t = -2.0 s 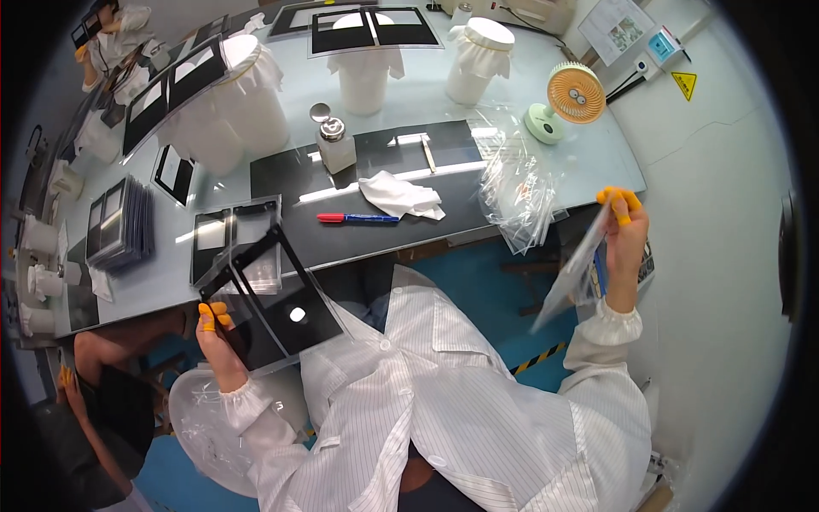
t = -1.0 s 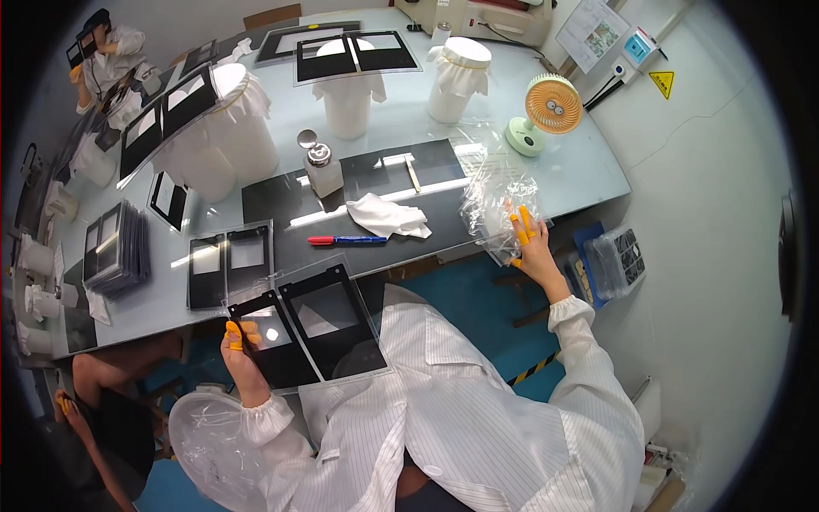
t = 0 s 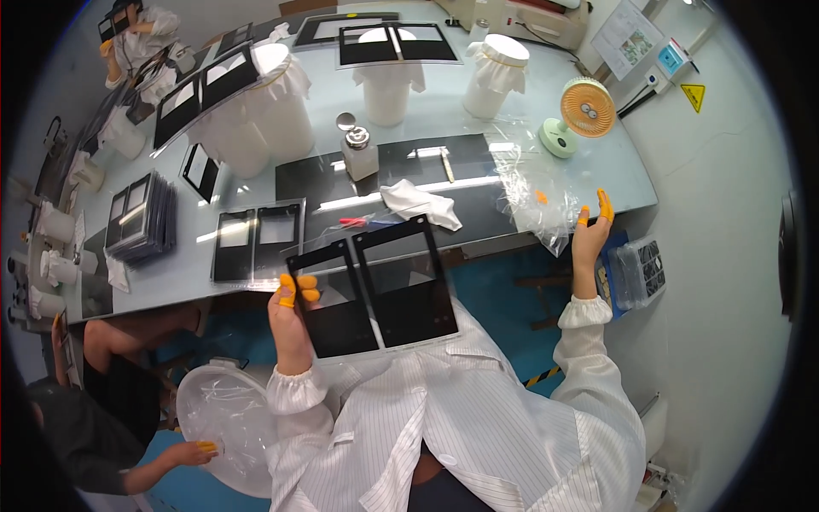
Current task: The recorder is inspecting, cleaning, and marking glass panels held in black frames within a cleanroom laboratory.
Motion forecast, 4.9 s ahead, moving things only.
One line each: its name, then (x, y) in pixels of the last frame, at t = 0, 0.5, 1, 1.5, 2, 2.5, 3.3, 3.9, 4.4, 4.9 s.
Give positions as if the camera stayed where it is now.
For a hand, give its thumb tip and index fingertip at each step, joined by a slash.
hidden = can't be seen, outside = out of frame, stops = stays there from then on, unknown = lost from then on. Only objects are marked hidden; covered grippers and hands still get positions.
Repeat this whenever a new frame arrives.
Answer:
black-framed double glass panel: (372, 288) (434, 285) (434, 295) (425, 299) (338, 247) (341, 272) (359, 271) (364, 255) (341, 252) (259, 264)
clear protective film: hidden hidden hidden hidden (399, 245) (532, 201) (535, 205) hidden hidden hidden
left hand: (282, 283)/(301, 278) (347, 275)/(369, 270) (347, 278)/(369, 276) (343, 281)/(347, 268) (229, 301)/(222, 277) (239, 289)/(251, 274) (244, 270)/(258, 255) (291, 310)/(297, 293) (316, 340)/(318, 325) (255, 346)/(253, 341)
right hand: (586, 207)/(603, 193) (411, 251)/(390, 246) (414, 245)/(390, 239) (412, 253)/(387, 249) (472, 208)/(453, 199) (561, 182)/(566, 173) (498, 236)/(475, 231) (486, 254)/(465, 262) (448, 261)/(435, 269) (405, 185)/(403, 174)

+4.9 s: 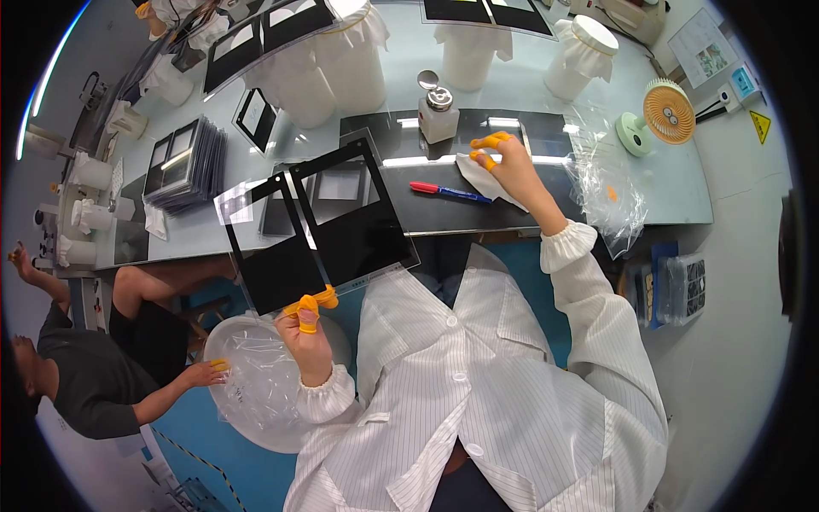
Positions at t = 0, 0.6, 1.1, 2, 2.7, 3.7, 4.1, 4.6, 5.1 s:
black-framed double glass panel: (316, 224) (326, 205) (325, 189) (372, 191) (413, 204) hidden hidden outside outside
white wiping cloth: (486, 179) (485, 137) (441, 98) (487, 261) (395, 231) (459, 281) (455, 274) (451, 283) (453, 271)
left hand: (304, 313)/(301, 306) (308, 298)/(305, 289) (322, 293)/(318, 282) (366, 263)/(383, 259) (409, 290)/(414, 279) (320, 134)/(321, 99) (354, 116)/(343, 88) (372, 135)/(349, 114) (373, 98)/(416, 55)
right hand: (480, 156)/(478, 144) (515, 95)/(500, 91) (460, 113)/(451, 93) (525, 279)/(498, 264) (458, 254)/(409, 226) (495, 296)/(456, 277) (487, 289)/(457, 270) (483, 293)/(453, 276) (482, 292)/(452, 265)

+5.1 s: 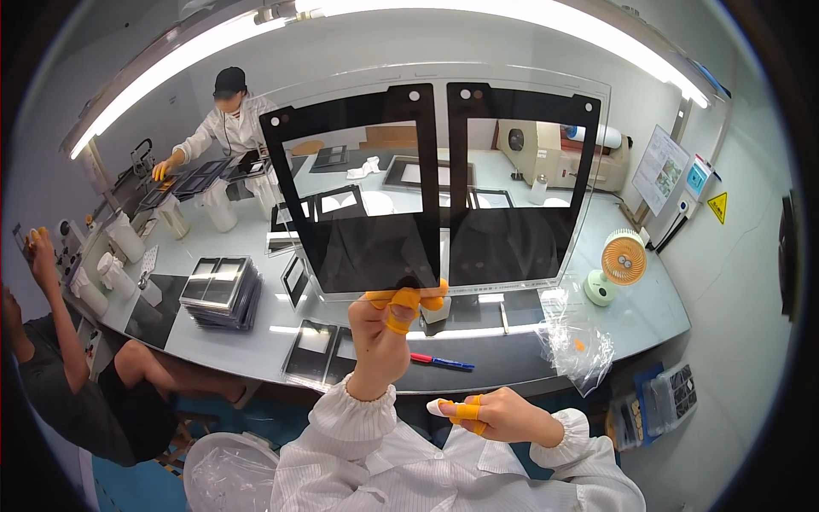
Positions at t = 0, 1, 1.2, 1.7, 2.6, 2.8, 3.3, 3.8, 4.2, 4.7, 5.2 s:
black-framed double glass panel: (440, 186) (440, 203) (390, 228) (322, 213) stops
white wiping cloth: (438, 407) (459, 377) (464, 369) (474, 371) (473, 368) (495, 332) (485, 331) (498, 343) stops
left hand: (403, 312)/(422, 287) (409, 298)/(424, 289) (369, 289)/(384, 288) (308, 244)/(319, 245) (313, 238)/(328, 244) (312, 256)/(327, 262) (343, 399)/(330, 364) (373, 393)/(357, 369) (366, 394)/(357, 376) (352, 384)/(346, 368) (392, 357)/(380, 332)
right hand: (461, 428)/(438, 407) (475, 398)/(456, 382) (478, 389)/(464, 370) (483, 387)/(472, 368) (483, 378)/(474, 359) (499, 337)/(496, 318) (486, 346)/(481, 331) (445, 370)/(439, 355) (441, 377)/(432, 362) (438, 383)/(429, 369) (425, 389)/(415, 375)

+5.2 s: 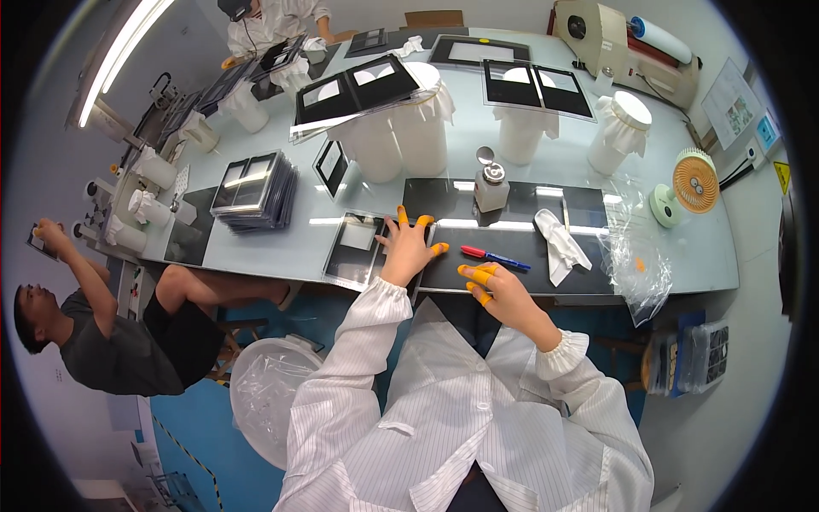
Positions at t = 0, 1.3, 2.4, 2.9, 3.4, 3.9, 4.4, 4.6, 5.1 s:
black-framed double glass panel: (377, 252) (503, 349) (501, 347) (507, 342) (500, 329) (491, 328) (378, 283) (416, 288) (419, 304)
clear protective film: hidden hidden hidden hidden (473, 292) (472, 306) (646, 328) (655, 280) (636, 258)
left hand: (440, 248)/(428, 220) (454, 307)/(470, 296) (474, 333)/(482, 323) (468, 327)/(477, 316) (458, 314)/(465, 302) (434, 291)/(453, 294) (315, 275)/(328, 271) (345, 270)/(362, 266) (351, 286)/(368, 284)
right hand: (475, 290)/(465, 272) (506, 313)/(505, 273) (482, 301)/(473, 294) (482, 300)/(481, 283) (482, 308)/(481, 299) (484, 316)/(475, 315) (710, 293)/(705, 289) (691, 237)/(689, 237) (625, 237)/(628, 222)

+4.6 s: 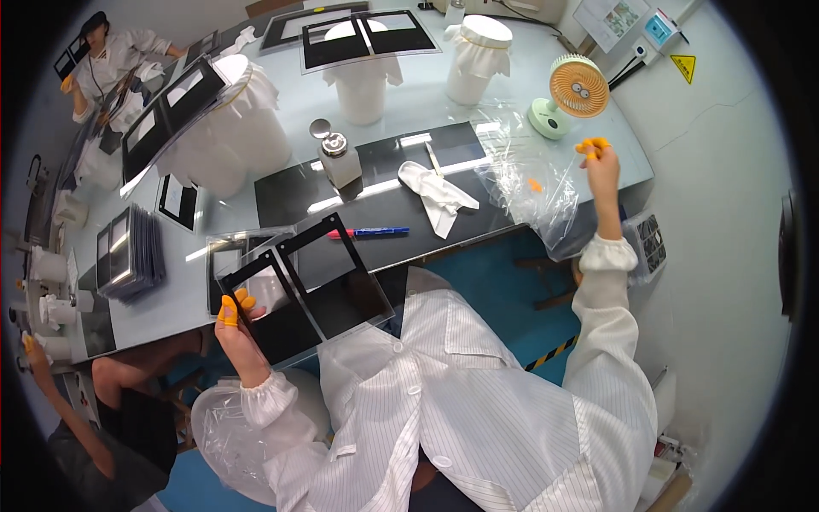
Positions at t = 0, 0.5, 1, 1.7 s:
black-framed double glass panel: (305, 291) (313, 305) (417, 279) (392, 261)
clear protective film: (558, 198) (529, 183) (530, 191) (530, 191)
left hand: (221, 306)/(237, 294) (233, 320)/(250, 309) (315, 279)/(340, 268) (274, 283)/(282, 249)
right hand: (588, 145)/(586, 145) (511, 163)/(510, 148) (383, 244)/(375, 236) (439, 231)/(426, 224)

